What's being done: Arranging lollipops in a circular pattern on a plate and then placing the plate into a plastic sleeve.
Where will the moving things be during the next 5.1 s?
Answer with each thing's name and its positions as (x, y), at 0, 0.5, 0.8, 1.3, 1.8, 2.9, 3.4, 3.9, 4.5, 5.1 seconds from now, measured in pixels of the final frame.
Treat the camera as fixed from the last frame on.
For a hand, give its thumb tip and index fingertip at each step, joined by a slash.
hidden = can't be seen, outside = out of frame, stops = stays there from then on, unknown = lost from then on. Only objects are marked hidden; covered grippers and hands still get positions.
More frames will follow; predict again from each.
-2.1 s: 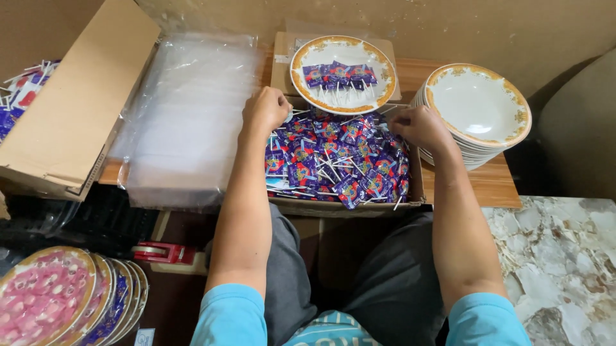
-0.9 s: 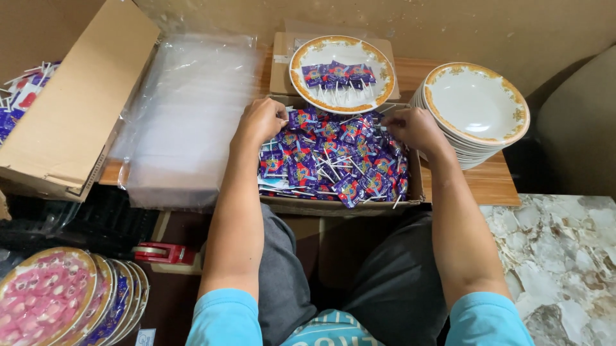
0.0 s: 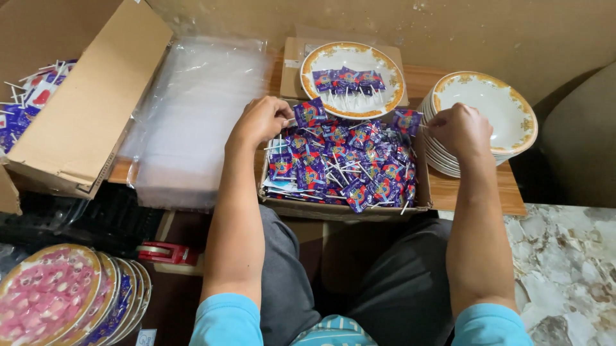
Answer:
purple wrapped lollipop: (309, 112) (332, 96) (341, 94) (339, 86) (341, 83) (341, 83) (341, 83) (341, 83) hidden hidden
purple wrapped lollipop: (407, 120) (370, 94) (369, 83) (367, 82) (368, 82) (368, 82) (368, 82) hidden hidden hidden
purple wrapped lollipop: hidden hidden hidden hidden hidden hidden (288, 131) (288, 125) (352, 100) (348, 84)
purple wrapped lollipop: hidden hidden hidden hidden hidden (371, 130) (373, 131) (377, 95) (388, 80) (380, 82)
left hand: (287, 125)/(293, 123) (317, 108)/(318, 109) (325, 113)/(325, 111) (328, 95)/(331, 90) (306, 86)/(301, 94) (302, 98)/(303, 94) (272, 133)/(273, 125) (266, 128)/(270, 134) (338, 115)/(337, 117) (340, 95)/(340, 83)
right hand: (430, 131)/(432, 128) (386, 109)/(386, 103) (383, 99)/(385, 94) (378, 98)/(381, 94) (410, 96)/(411, 98) (377, 139)/(377, 136) (381, 140)/(380, 138) (396, 114)/(399, 112) (407, 97)/(407, 98) (391, 95)/(393, 94)

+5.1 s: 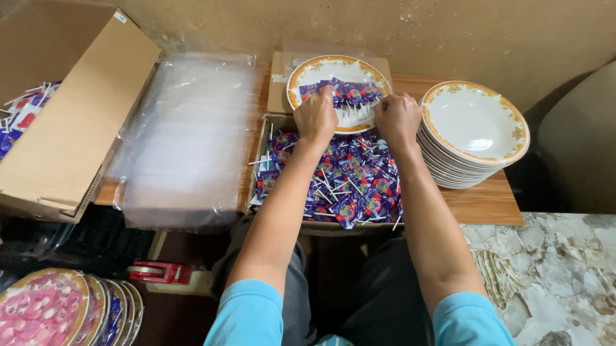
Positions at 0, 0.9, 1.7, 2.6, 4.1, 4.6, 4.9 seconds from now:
purple wrapped lollipop: hidden hidden (303, 138) (300, 136) (315, 91) stops
purple wrapped lollipop: hidden hidden (360, 141) (361, 144) (354, 86) stops
left hand: (328, 108)/(328, 96) (336, 107)/(323, 93) (290, 141)/(295, 142) (275, 147)/(277, 143) (315, 104)/(311, 96) (299, 115)/(294, 121) (296, 137)/(296, 137)
right hand: (380, 105)/(383, 105) (354, 108)/(355, 95) (380, 148)/(368, 143) (373, 152)/(374, 150) (360, 108)/(361, 106) (385, 141)/(380, 137) (382, 153)/(376, 147)

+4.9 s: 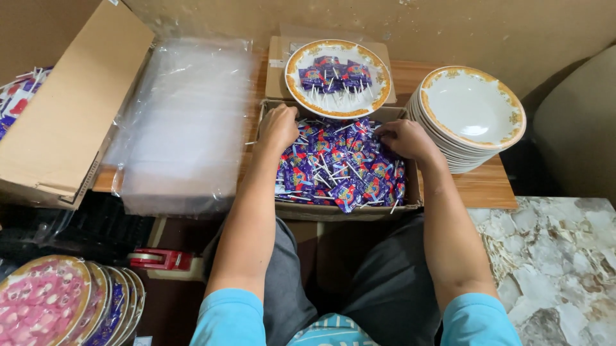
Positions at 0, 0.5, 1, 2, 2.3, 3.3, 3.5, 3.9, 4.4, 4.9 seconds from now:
purple wrapped lollipop: hidden hidden (287, 127) (294, 129) (298, 86) (316, 87) (315, 89) (311, 83) (313, 75) (310, 71)
purple wrapped lollipop: hidden hidden hidden (381, 141) (357, 93) (357, 71) (357, 71) (356, 71) (353, 73) (357, 63)
left hand: (295, 124)/(295, 124) (299, 124)/(300, 120) (275, 118)/(275, 119) (271, 130)/(273, 133) (278, 104)/(280, 107) (309, 102)/(308, 107) (304, 103)/(304, 108) (301, 102)/(301, 105) (319, 89)/(315, 81) (322, 93)/(319, 85)
right hand: (382, 140)/(376, 134) (391, 139)/(395, 135) (371, 144)/(374, 137) (391, 150)/(391, 148) (367, 111)/(370, 108) (368, 81)/(371, 82) (368, 78)/(371, 80) (370, 78)/(372, 79) (355, 87)/(358, 87) (342, 95)/(345, 86)

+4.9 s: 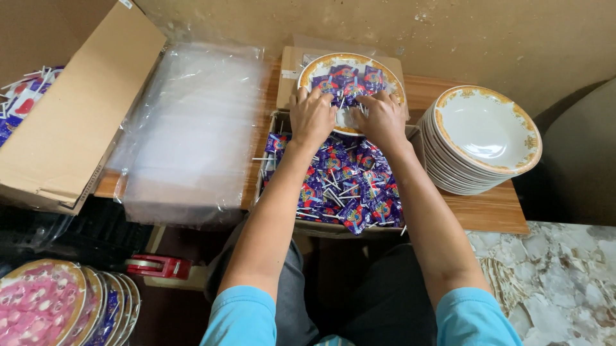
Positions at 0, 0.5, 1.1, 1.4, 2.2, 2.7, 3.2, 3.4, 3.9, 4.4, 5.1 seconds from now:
purple wrapped lollipop: (372, 80) (367, 88) (374, 95) (374, 95) (374, 95) (374, 95) hidden hidden hidden hidden hidden
purple wrapped lollipop: hidden hidden hidden hidden (292, 149) (293, 133) (343, 112) (353, 104) (352, 94) (349, 94) hidden
purple wrapped lollipop: hidden hidden hidden hidden (372, 168) (381, 122) (378, 95) (376, 88) (374, 88) (373, 87) (373, 93)
left hand: (335, 108)/(331, 100) (328, 102)/(330, 98) (296, 144)/(303, 143) (289, 147)/(295, 147) (282, 152)/(284, 150) (281, 143)/(286, 139) (331, 124)/(331, 122) (336, 117)/(338, 111) (336, 107)/(337, 97) (343, 108)/(338, 103) (288, 137)/(293, 136)
right hand: (354, 110)/(358, 101) (368, 102)/(367, 94) (376, 174)/(373, 171) (374, 166)/(374, 166) (392, 176)/(392, 171) (397, 145)/(399, 137) (389, 113)/(395, 110) (387, 107)/(393, 104) (383, 106)/(388, 104) (371, 107)/(374, 102) (376, 172)/(371, 165)

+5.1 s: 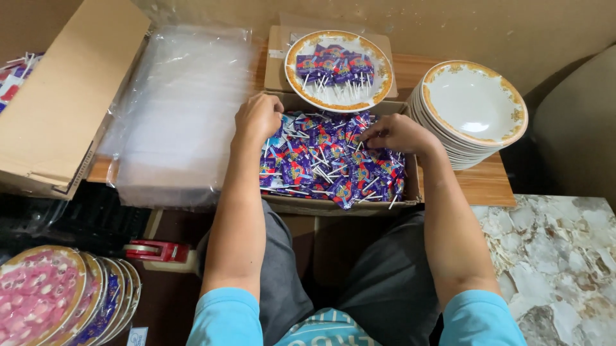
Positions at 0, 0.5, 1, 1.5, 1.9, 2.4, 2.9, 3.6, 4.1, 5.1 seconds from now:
purple wrapped lollipop: hidden hidden hidden hidden (309, 139) (289, 127) (305, 89) (320, 87) (329, 73) (323, 67)
purple wrapped lollipop: hidden hidden hidden hidden (369, 146) (364, 142) (368, 92) (362, 64) (364, 63) (359, 61)
left hand: (278, 115)/(283, 115) (285, 136)/(299, 129) (288, 134)/(295, 129) (290, 114)/(300, 113) (290, 135)/(297, 139) (282, 131)/(282, 132) (287, 98)/(285, 101) (307, 99)/(305, 101) (319, 83)/(318, 82) (334, 79)/(331, 66)
right hand: (365, 147)/(360, 140) (364, 150)/(364, 142) (336, 217)/(319, 182) (338, 147)/(346, 142) (362, 139)/(369, 129) (382, 140)/(382, 133) (394, 117)/(394, 110) (378, 84)/(377, 83) (377, 80)/(378, 81) (345, 84)/(347, 73)

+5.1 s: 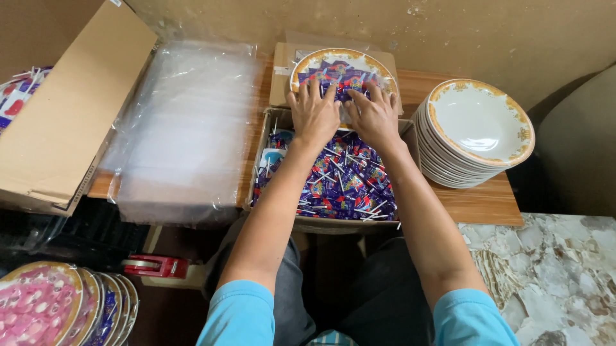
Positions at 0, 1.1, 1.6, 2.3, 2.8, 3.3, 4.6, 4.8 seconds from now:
purple wrapped lollipop: hidden hidden (332, 148) (330, 144) (330, 145) (322, 114) (331, 84) (328, 85)
purple wrapped lollipop: hidden hidden hidden (369, 161) (368, 161) (359, 117) (370, 82) (368, 81)
left hand: (338, 100)/(334, 87) (327, 156)/(331, 154) (316, 146)/(321, 146) (305, 147)/(304, 147) (304, 151)/(303, 152) (305, 136)/(305, 133) (339, 101)/(335, 95) (323, 100)/(321, 93)
right hand: (348, 103)/(350, 93) (359, 164)/(356, 158) (366, 143)/(371, 137) (393, 151)/(385, 143) (392, 162)/(390, 158) (378, 127)/(381, 124) (362, 99)/(367, 96) (359, 100)/(364, 92)

